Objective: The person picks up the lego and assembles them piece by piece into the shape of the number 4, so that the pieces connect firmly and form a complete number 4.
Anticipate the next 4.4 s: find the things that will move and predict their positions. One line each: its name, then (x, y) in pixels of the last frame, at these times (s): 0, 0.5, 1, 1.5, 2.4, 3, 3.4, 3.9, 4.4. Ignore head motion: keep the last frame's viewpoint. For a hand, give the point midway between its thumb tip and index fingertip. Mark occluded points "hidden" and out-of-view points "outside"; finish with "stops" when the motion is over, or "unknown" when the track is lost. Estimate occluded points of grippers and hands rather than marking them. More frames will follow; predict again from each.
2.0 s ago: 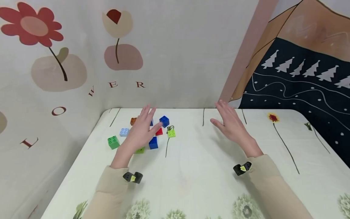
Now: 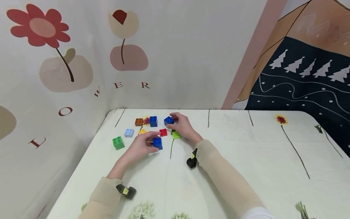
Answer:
blue square brick: (157, 144) (157, 144) (157, 144) (158, 143) (177, 138) (189, 136) (191, 135) (195, 136) (198, 136)
blue square brick: (169, 122) (173, 121) (181, 124) (187, 131) (196, 141) (199, 142) stops
left hand: (154, 142) (154, 143) (154, 143) (154, 142) (173, 137) (185, 136) (188, 134) (191, 135) (194, 134)
right hand: (163, 120) (168, 120) (177, 123) (183, 130) (191, 140) (195, 142) stops

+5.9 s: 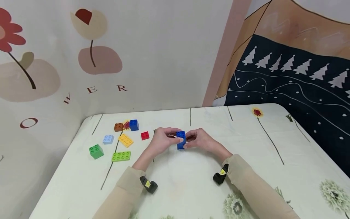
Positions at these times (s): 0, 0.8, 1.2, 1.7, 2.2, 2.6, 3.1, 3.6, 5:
long lime green plate: (121, 156) (121, 156) (121, 156) (121, 156) (121, 156) (120, 157) (123, 155) (133, 149) (175, 136)
left hand: (178, 136) (176, 135) (155, 136) (126, 148) (121, 156) (119, 157) (121, 155) (131, 150) (173, 136)

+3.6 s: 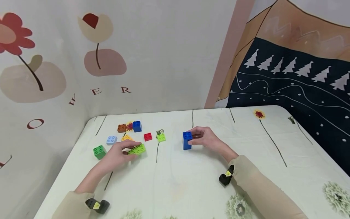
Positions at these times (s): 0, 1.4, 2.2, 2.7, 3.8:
long lime green plate: (137, 150) (178, 136) (182, 135) stops
left hand: (134, 150) (176, 137) (179, 135) (181, 135) (183, 135)

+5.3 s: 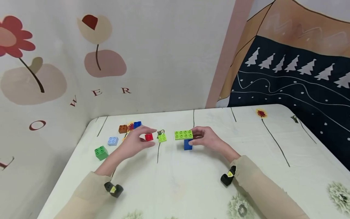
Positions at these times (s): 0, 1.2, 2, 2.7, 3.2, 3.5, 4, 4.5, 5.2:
long yellow plate: (130, 142) (130, 142) (134, 146) (136, 149) (141, 151) (144, 147) (155, 140) (170, 133) (174, 133)
left hand: (150, 138) (129, 136) (133, 147) (134, 151) (138, 152) (142, 149) (153, 141) (170, 135) (174, 134)

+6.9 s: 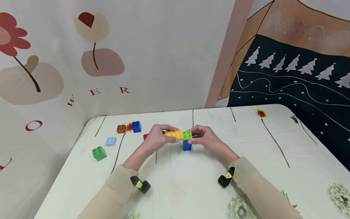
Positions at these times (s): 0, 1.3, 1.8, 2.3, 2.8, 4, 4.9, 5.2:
small red square plate: (145, 136) (145, 136) (145, 136) (147, 137) (148, 138) (169, 142) stops
left hand: (174, 135) (154, 134) (146, 134) (144, 136) (145, 138) (166, 137) (167, 133) (167, 133)

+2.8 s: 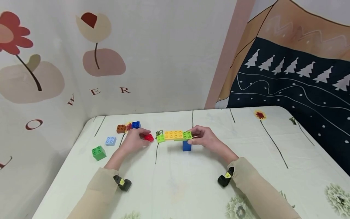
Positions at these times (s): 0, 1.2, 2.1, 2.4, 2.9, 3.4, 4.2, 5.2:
small red square plate: (149, 138) (170, 142) stops
left hand: (145, 138) (166, 137) (167, 134) (167, 134) (168, 134) (168, 134) (159, 129) (157, 136)

